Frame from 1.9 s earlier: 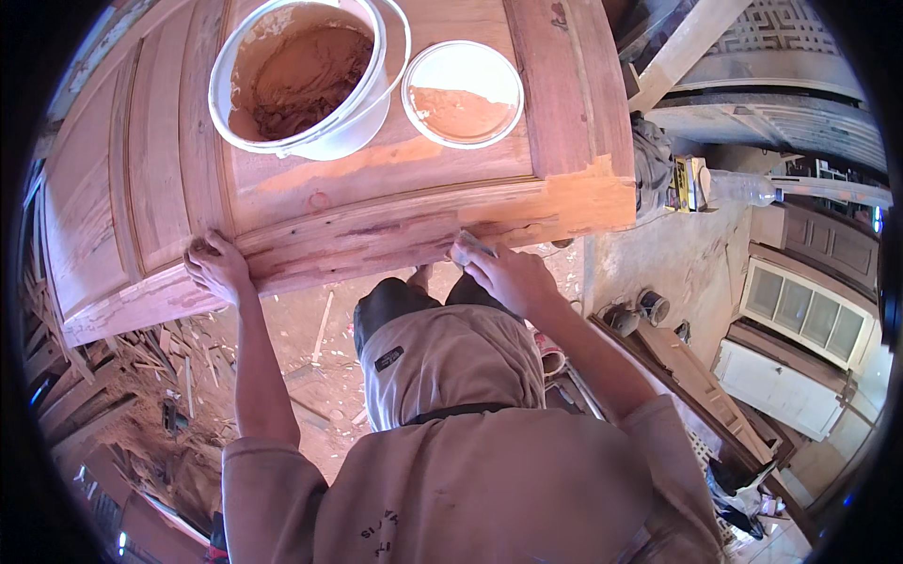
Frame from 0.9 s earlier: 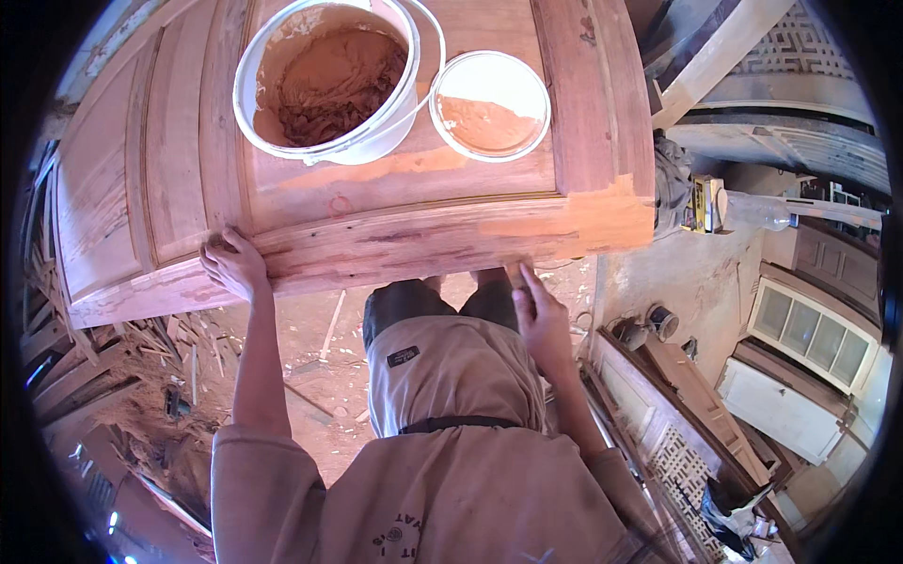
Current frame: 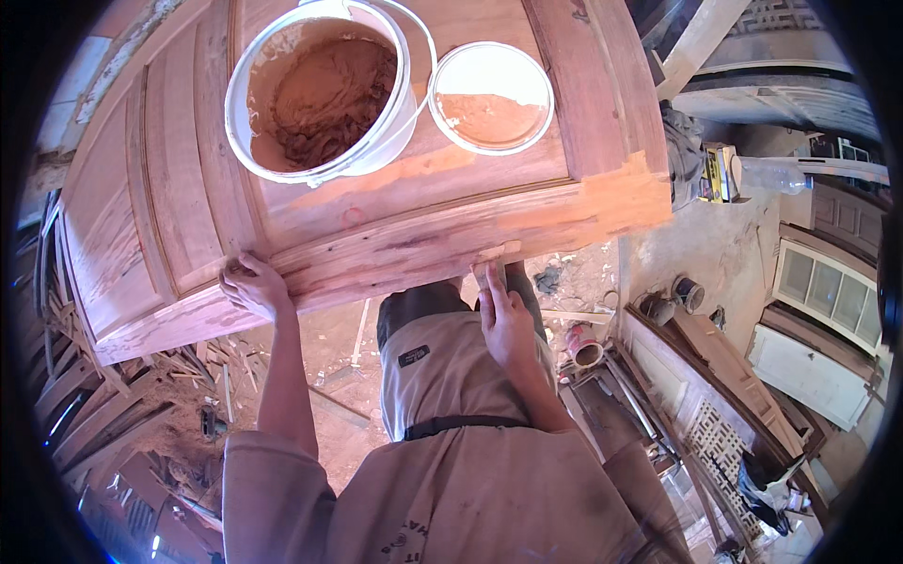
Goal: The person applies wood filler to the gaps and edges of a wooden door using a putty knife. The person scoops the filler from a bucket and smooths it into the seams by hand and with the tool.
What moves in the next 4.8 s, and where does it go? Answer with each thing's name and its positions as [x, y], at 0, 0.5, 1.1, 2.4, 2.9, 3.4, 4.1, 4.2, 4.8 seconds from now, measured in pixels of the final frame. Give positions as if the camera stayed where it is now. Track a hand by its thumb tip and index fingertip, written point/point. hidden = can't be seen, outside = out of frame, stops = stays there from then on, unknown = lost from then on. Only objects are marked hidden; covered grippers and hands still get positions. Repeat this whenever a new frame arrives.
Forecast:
metal putty knife: [491, 281] [476, 291] [528, 251] [541, 261] [523, 255] [527, 234] [597, 248] [585, 281] [537, 305]
right hand: [480, 293]/[493, 259] [472, 305]/[477, 271] [529, 274]/[519, 252] [535, 272]/[538, 239] [518, 273]/[523, 239] [527, 256]/[517, 235] [604, 244]/[589, 233] [592, 255]/[569, 257] [554, 299]/[531, 307]

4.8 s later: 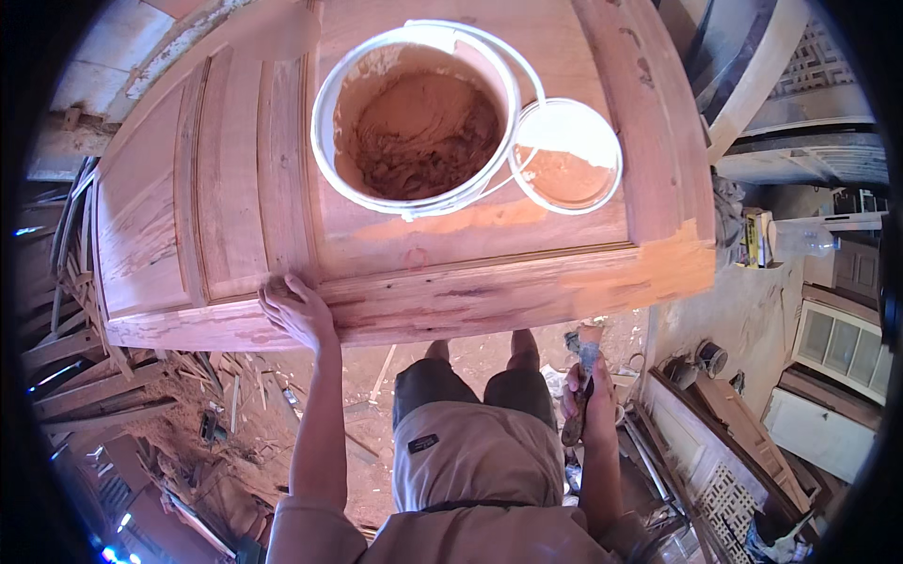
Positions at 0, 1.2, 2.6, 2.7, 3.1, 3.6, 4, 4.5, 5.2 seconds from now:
metal putty knife: [586, 364] [552, 321] [505, 340] [504, 350] [512, 319] [624, 299] [560, 290] [543, 287] [533, 296]
left hand: [290, 277]/[266, 285] [255, 255]/[240, 252] stops
right hand: [602, 359]/[579, 365] [544, 337]/[558, 306] [498, 354]/[511, 323] [502, 363]/[511, 331] [515, 342]/[503, 313] [620, 316]/[616, 292] [557, 308]/[564, 278] [543, 307]/[550, 274] [521, 310]/[535, 278]

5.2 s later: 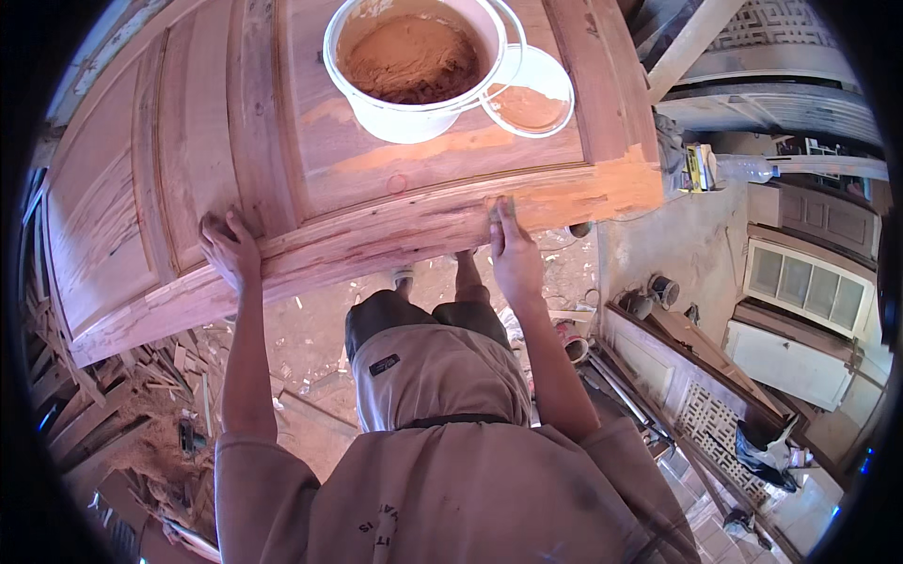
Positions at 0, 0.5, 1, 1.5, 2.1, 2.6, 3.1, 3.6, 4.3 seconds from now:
metal putty knife: [504, 216] [487, 218] [486, 210] [585, 194] [483, 220] [468, 223] [458, 226] [446, 219] [431, 230]
right hand: [494, 230]/[504, 199] [485, 231]/[493, 202] [489, 229]/[478, 207] [584, 204]/[575, 191] [481, 236]/[487, 205] [462, 237]/[471, 205] [453, 242]/[461, 208] [445, 243]/[454, 209] [435, 249]/[425, 220]

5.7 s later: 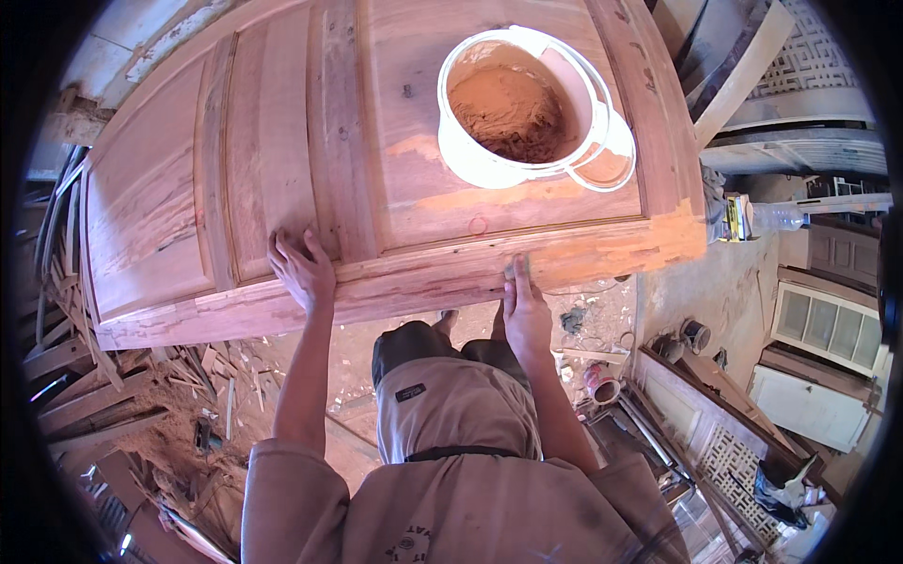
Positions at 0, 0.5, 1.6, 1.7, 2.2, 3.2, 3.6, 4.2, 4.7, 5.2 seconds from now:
metal putty knife: [518, 275] [509, 281] [582, 267] [577, 277] [521, 288] [585, 335] [580, 285] [531, 296] [615, 149] [569, 123]
right hand: [508, 287]/[522, 255] [500, 294]/[513, 264] [575, 284]/[581, 263] [576, 289]/[585, 268] [515, 291]/[516, 287] [567, 333]/[576, 326] [586, 284]/[582, 287] [540, 293]/[547, 291] [624, 171]/[615, 154] [615, 150]/[587, 117]

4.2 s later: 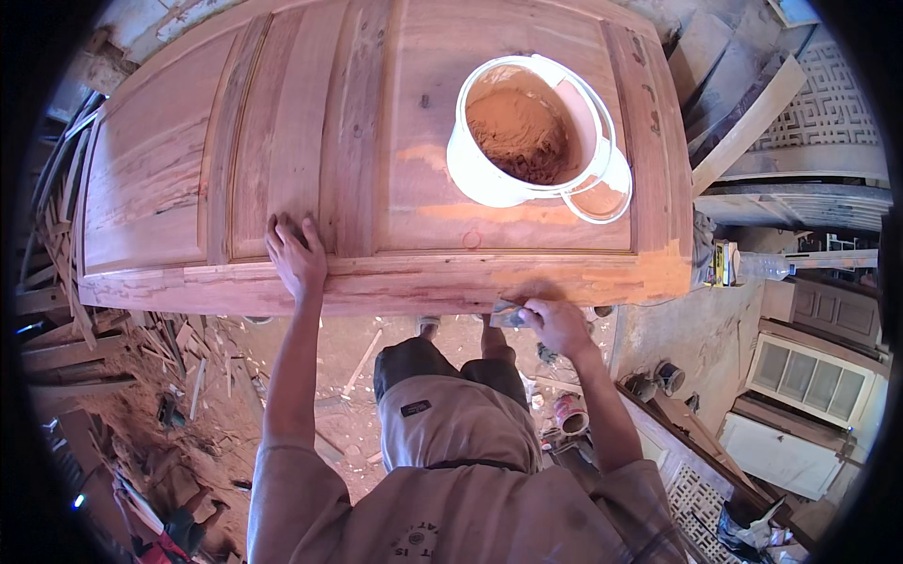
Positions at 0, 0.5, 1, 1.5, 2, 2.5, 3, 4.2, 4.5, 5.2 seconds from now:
metal putty knife: [514, 316] [613, 182] [573, 152] [566, 124] [520, 108] [539, 132] [531, 124] [576, 134] [575, 142] [575, 153]
right hand: [523, 313]/[530, 313] [618, 203]/[613, 186] [612, 183]/[591, 149] [599, 167]/[582, 126] [536, 127]/[535, 108] [555, 141]/[546, 127] [544, 135]/[534, 120] [579, 182]/[594, 172] [576, 180]/[591, 162] [563, 185]/[567, 171]

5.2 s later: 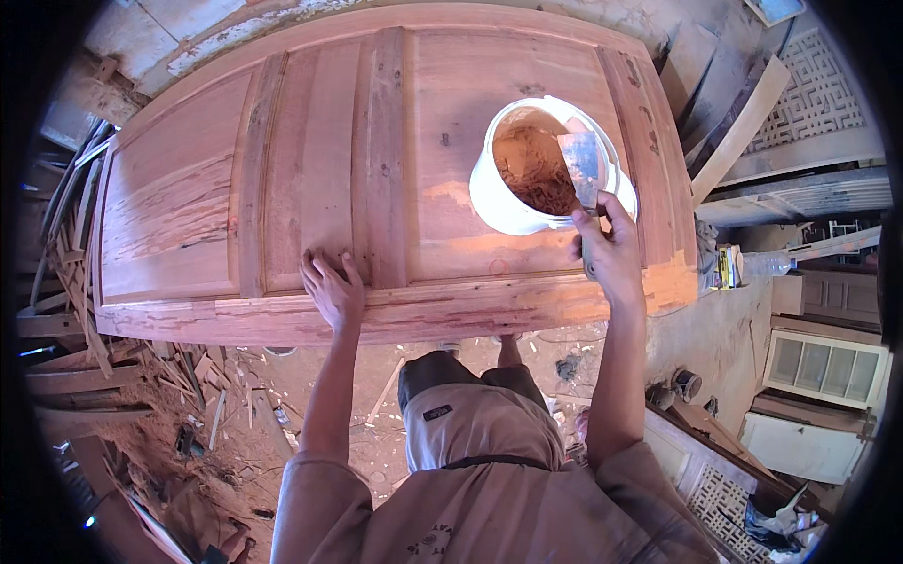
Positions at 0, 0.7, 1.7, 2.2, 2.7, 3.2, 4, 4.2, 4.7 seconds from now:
metal putty knife: [586, 183] [570, 352] [524, 337] [504, 327] [497, 335] [481, 325] [530, 316] [568, 314] [518, 311]
right hand: [578, 213]/[580, 199] [564, 356]/[572, 327] [516, 355]/[519, 322] [496, 353]/[503, 320] [486, 361]/[492, 326] [472, 356]/[477, 320] [540, 334]/[521, 320] [574, 327]/[559, 314] [514, 329]/[522, 298]

